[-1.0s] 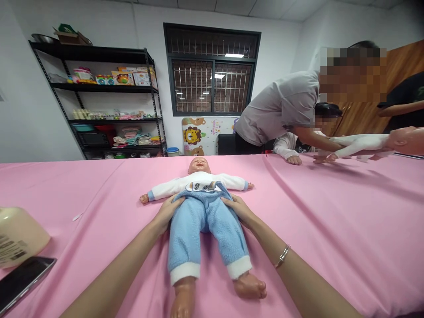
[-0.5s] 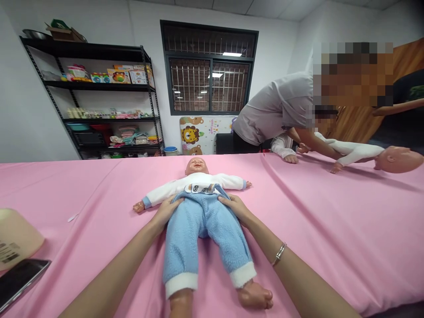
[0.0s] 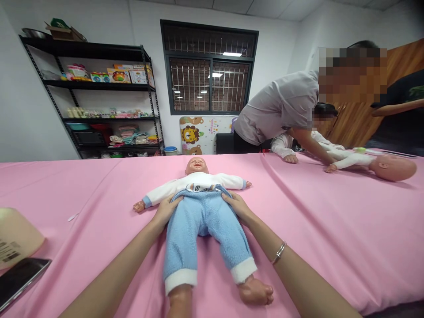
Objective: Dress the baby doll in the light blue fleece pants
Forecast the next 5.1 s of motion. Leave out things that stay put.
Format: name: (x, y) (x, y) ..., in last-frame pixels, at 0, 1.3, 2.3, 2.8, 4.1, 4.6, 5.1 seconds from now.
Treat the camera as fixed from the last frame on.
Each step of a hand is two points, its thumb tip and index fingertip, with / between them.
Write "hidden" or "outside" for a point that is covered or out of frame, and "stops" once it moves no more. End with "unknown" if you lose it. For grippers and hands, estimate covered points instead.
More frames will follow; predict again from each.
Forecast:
light blue fleece pants: (203, 226) (204, 226) (204, 226) (204, 227) (210, 221) (213, 225) (213, 228)
left hand: (185, 195)/(187, 191) (186, 197)/(187, 192) (184, 193)/(187, 196) (177, 227)/(186, 218) (179, 204)/(185, 195) (182, 204)/(184, 202) (188, 197)/(190, 198)
right hand: (221, 193)/(217, 192) (220, 195)/(216, 193) (221, 194)/(219, 194) (229, 208)/(234, 212) unknown

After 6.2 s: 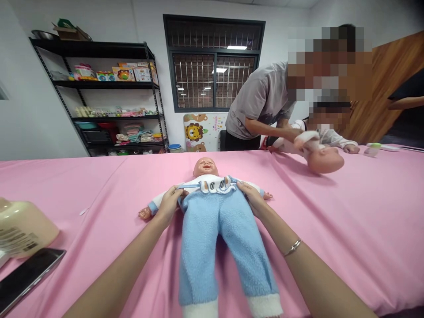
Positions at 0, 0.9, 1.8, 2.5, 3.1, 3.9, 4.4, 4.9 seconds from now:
left hand: (185, 188)/(186, 191) (191, 191)/(193, 190) (180, 192)/(174, 193) (186, 189)/(187, 192) (185, 189)/(187, 189) (185, 193)/(181, 190) (193, 199)/(188, 189) unknown
right hand: (236, 184)/(231, 184) (229, 193)/(238, 202) (236, 189)/(241, 188) (237, 186)/(241, 186) (237, 185)/(239, 182) (239, 186)/(236, 184) (238, 188)/(237, 180) (152, 218)/(149, 212)

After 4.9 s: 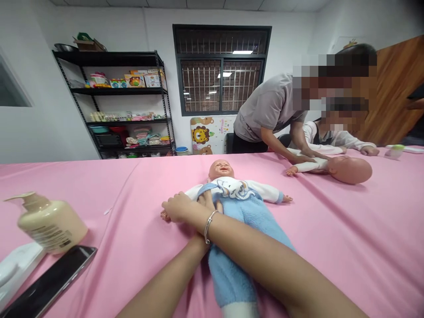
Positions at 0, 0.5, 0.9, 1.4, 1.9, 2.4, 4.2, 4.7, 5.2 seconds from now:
light blue fleece pants: (245, 233) (246, 235) (241, 238) (238, 238) (241, 237) (244, 236) stops
right hand: (177, 217)/(172, 210) (200, 172)/(198, 165) (201, 188)/(214, 191) (198, 177)/(198, 170) unknown

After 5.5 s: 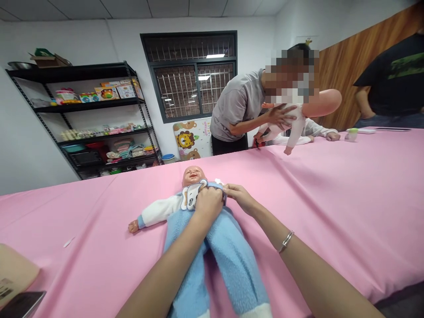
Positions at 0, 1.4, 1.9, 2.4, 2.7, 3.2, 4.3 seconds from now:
light blue fleece pants: (211, 243) (202, 237) (204, 240) (204, 239) (205, 240) (204, 233) (202, 233)
left hand: (220, 195)/(219, 192) (194, 182)/(187, 173) (180, 197)/(184, 201) (176, 197)/(175, 204) (179, 204)/(181, 213) (173, 207)/(173, 209) (171, 203)/(176, 207)
right hand: (222, 189)/(225, 195) (219, 192)/(214, 191) (220, 188)/(210, 196) (227, 194)/(224, 196) (223, 205)/(227, 210) (222, 197)/(229, 202) outside

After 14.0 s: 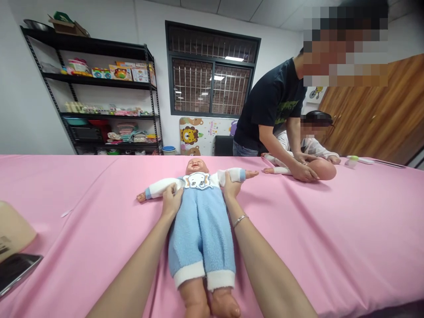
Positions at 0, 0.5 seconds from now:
right hand: (228, 172)/(234, 177) (237, 185)/(251, 186)

